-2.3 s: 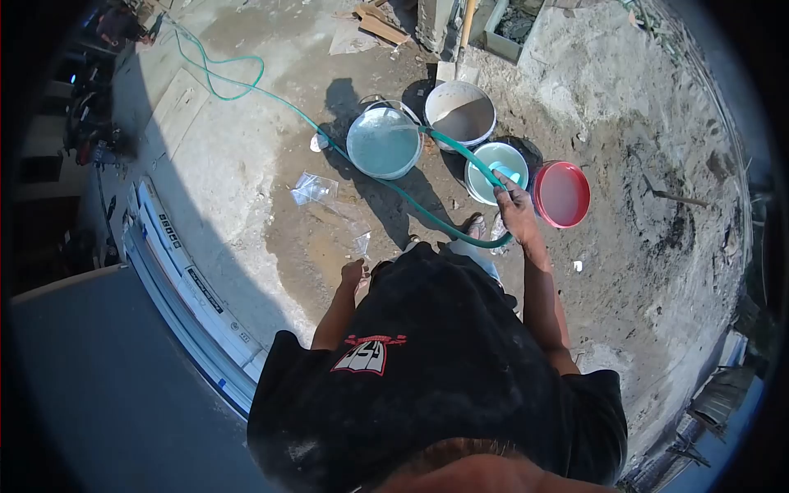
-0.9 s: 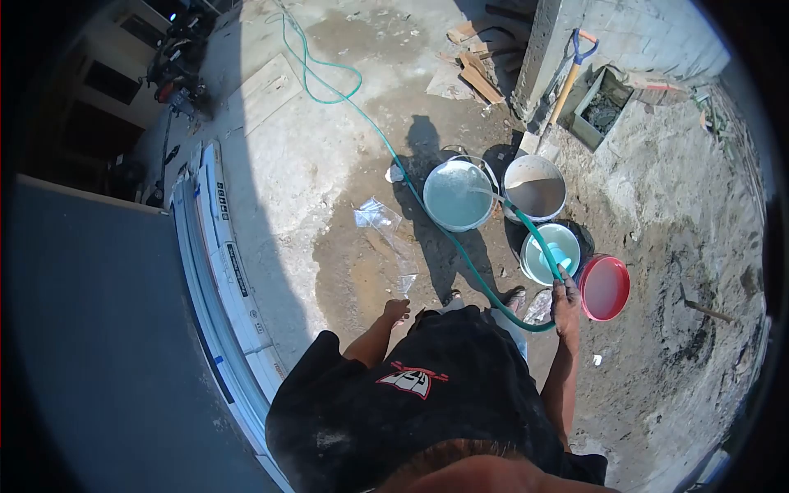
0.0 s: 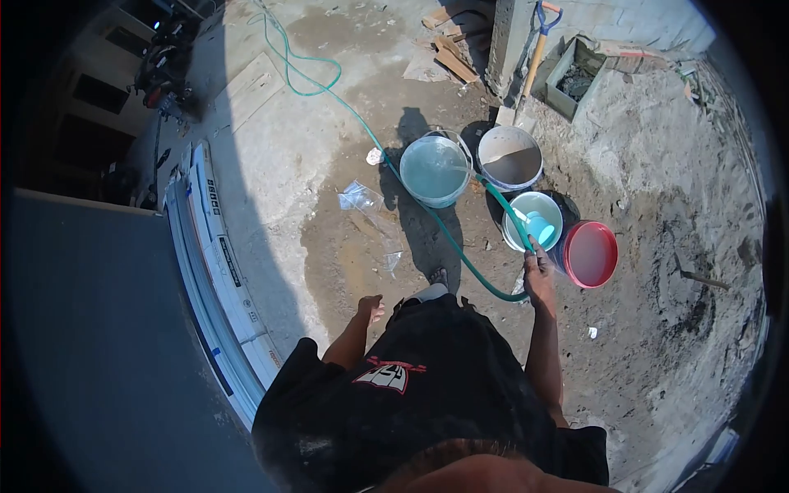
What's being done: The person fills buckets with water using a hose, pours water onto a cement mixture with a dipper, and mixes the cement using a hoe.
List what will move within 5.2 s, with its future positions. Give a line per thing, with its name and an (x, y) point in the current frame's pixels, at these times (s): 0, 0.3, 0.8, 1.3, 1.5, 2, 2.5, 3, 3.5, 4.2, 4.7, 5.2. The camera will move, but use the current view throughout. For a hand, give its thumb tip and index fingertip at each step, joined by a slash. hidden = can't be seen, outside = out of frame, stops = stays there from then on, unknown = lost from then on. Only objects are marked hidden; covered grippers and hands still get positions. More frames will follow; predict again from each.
green garden hose: (486, 285) (477, 289) (478, 290) (483, 292) (485, 299) (551, 301) (593, 299) (604, 281) (559, 290) (542, 255) stops
left hand: (381, 295)/(381, 301) (379, 316)/(379, 320) (386, 319)/(385, 322) (391, 321)/(391, 321) (390, 318)/(389, 319) (383, 306)/(378, 312) (399, 295)/(390, 297) (430, 273)/(423, 275) (482, 262)/(471, 264) (494, 350)/(490, 356) (534, 234)/(527, 222) (519, 237)/(511, 234)
right hand: (529, 255)/(529, 240) (528, 273)/(529, 258) (531, 284)/(534, 267) (540, 287)/(543, 271) (549, 297)/(554, 283) (621, 342)/(624, 343) (673, 347)/(676, 349) (688, 315)/(691, 316) (630, 304)/(631, 307) (594, 327)/(591, 326) (600, 359)/(598, 361) (580, 359)/(577, 361)

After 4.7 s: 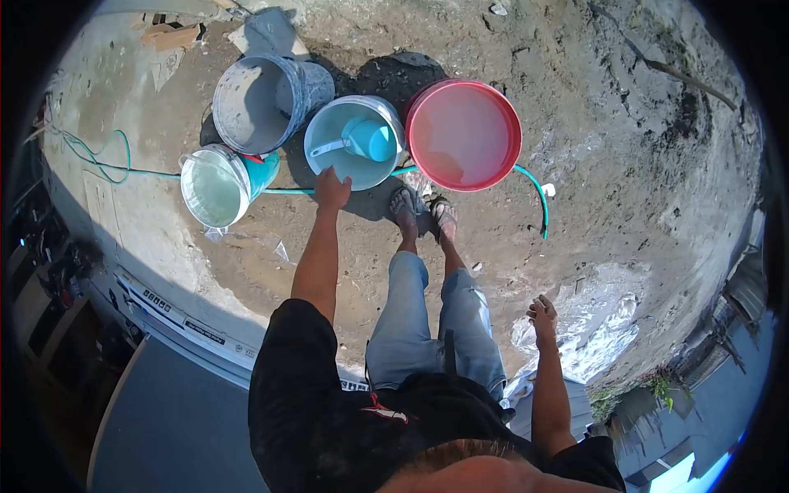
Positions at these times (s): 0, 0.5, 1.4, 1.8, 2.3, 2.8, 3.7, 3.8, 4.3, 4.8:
turquoise plastic dipper: (366, 139) (365, 143) (356, 157) (461, 159) (702, 129) (713, 120) (722, 108) (726, 122) (576, 259) (446, 144)
left hand: (349, 179)/(333, 166) (350, 174)/(341, 174) (349, 203)/(335, 197) (418, 232)/(401, 219) (706, 143)/(707, 125) (728, 127)/(726, 119) (732, 127)/(724, 115) (737, 152)/(727, 139) (602, 283)/(581, 279) (485, 175)/(468, 164)
right hand: (537, 303)/(539, 297) (507, 306)/(509, 301) (533, 311)/(532, 304) (580, 319)/(576, 311) (631, 331)/(628, 326) (671, 329)/(665, 327) (685, 289)/(681, 288) (689, 274)/(686, 273) (690, 249)/(686, 249) (649, 275)/(646, 270)

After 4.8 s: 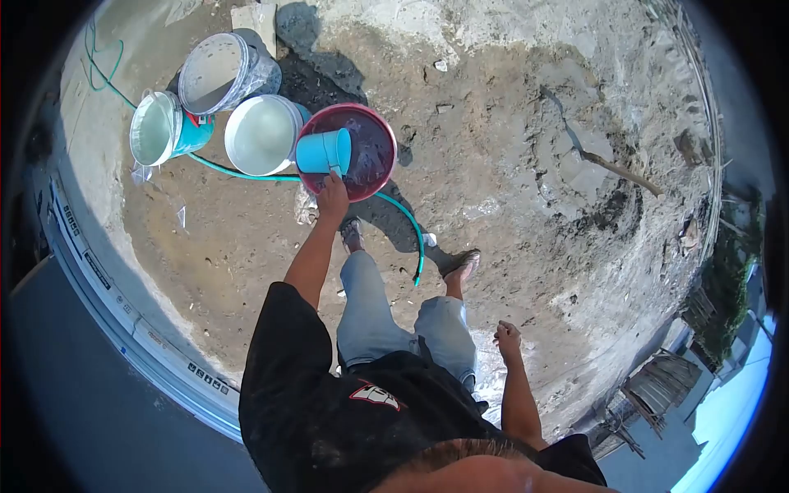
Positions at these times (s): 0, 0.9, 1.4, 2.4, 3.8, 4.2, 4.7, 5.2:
turquoise plastic dipper: (324, 153) (506, 197) (650, 248) (718, 275) (386, 159) (391, 138) (567, 174) (727, 254)
left hand: (343, 185)/(332, 171) (470, 214)/(462, 194) (629, 228)/(627, 221) (693, 267)/(698, 260) (396, 180)/(378, 171) (392, 167)/(375, 162) (542, 226)/(531, 204) (692, 254)/(699, 247)
right hand: (499, 326)/(499, 322) (539, 339)/(533, 336) (566, 339)/(561, 336) (665, 243)/(666, 242) (627, 280)/(625, 280) (617, 254)/(615, 255) (624, 219)/(617, 219) (665, 220)/(666, 220)

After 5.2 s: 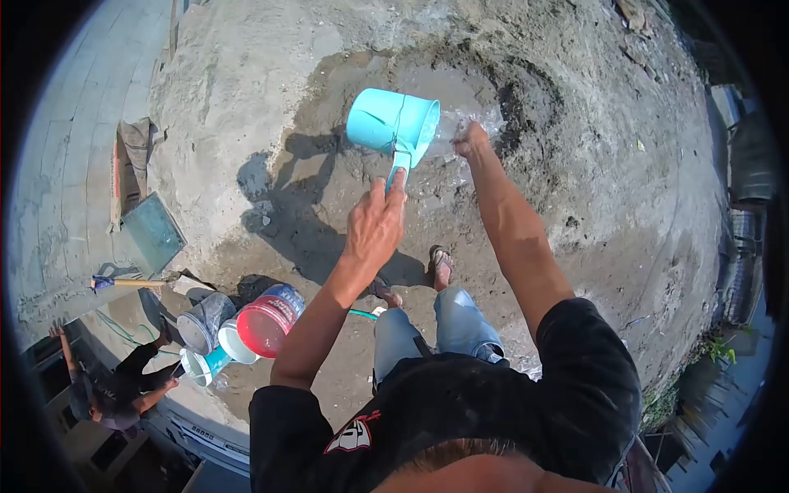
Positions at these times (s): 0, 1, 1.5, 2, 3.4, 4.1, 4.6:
turquoise plastic dipper: (393, 127) (250, 350) (248, 350) (251, 339) hidden hidden hidden
wooden-handled hoe: (427, 111) (427, 111) (427, 111) (427, 111) (415, 103) (424, 90) (435, 14)
left hand: (399, 202)/(400, 173) (251, 354)/(258, 352) (258, 310)/(259, 312) (269, 297)/(273, 300) (403, 105)/(396, 107) (372, 104)/(368, 102) (413, 29)/(415, 19)
right hand: (465, 116)/(463, 118) (477, 240)/(479, 239) (484, 255)/(484, 254) (493, 226)/(490, 225) (529, 102)/(527, 108) (412, 83)/(414, 85) (419, 15)/(424, 19)

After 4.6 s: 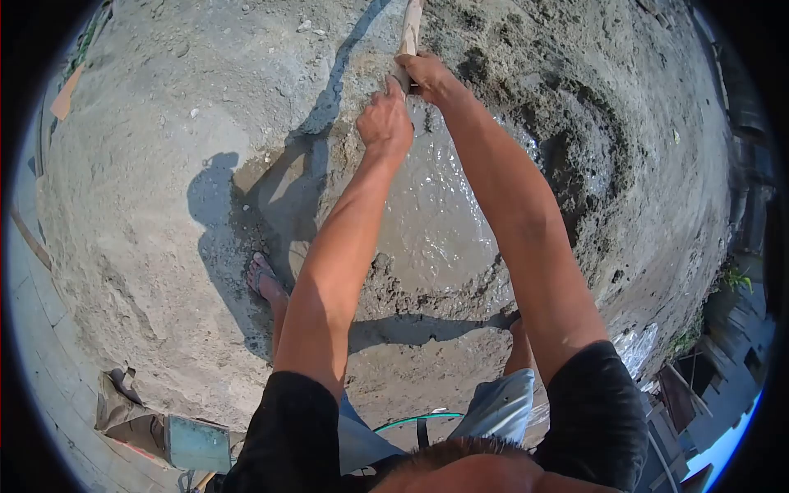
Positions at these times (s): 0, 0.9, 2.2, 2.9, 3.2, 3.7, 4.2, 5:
wooden-handled hoe: (411, 25) (445, 205) (463, 239) (389, 201) (372, 225) (372, 229) (379, 217) (390, 150)
left hand: (392, 117)/(386, 81) (427, 363)/(415, 330) (439, 398)/(428, 370) (360, 366)/(344, 326) (330, 368)/(320, 327) (330, 368)/(323, 328) (338, 367)/(328, 328) (374, 327)/(357, 305)
right hand: (392, 63)/(400, 60) (425, 252)/(434, 242) (439, 295)/(445, 287) (362, 230)/(370, 231) (405, 161)/(422, 150) (374, 125)/(386, 125) (366, 137)/(383, 127) (360, 168)/(365, 172)

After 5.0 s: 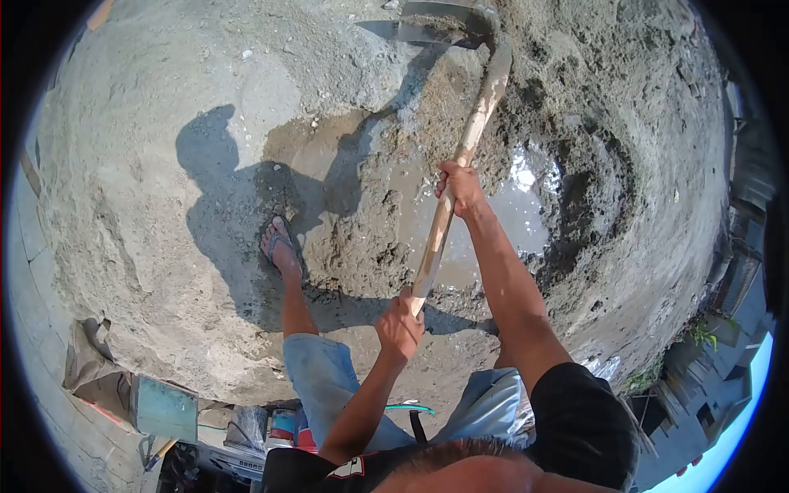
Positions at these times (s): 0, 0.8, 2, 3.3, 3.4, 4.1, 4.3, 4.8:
wooden-handled hoe: (465, 154) (481, 217) (492, 224) (535, 229) (511, 266) (573, 266) (521, 293) (555, 328)
left hand: (419, 313)/(407, 290) (459, 377)/(446, 354) (491, 383)/(478, 365) (496, 357)/(489, 337) (476, 391)/(469, 371) (517, 372)/(510, 363) (448, 410)/(440, 399) (468, 396)/(464, 379)
right hand: (440, 164)/(444, 168) (458, 245)/(465, 244) (476, 250)/(481, 255) (515, 234)/(514, 241) (490, 273)/(489, 280) (553, 255)/(550, 259) (499, 293)/(498, 298) (544, 317)/(543, 322)

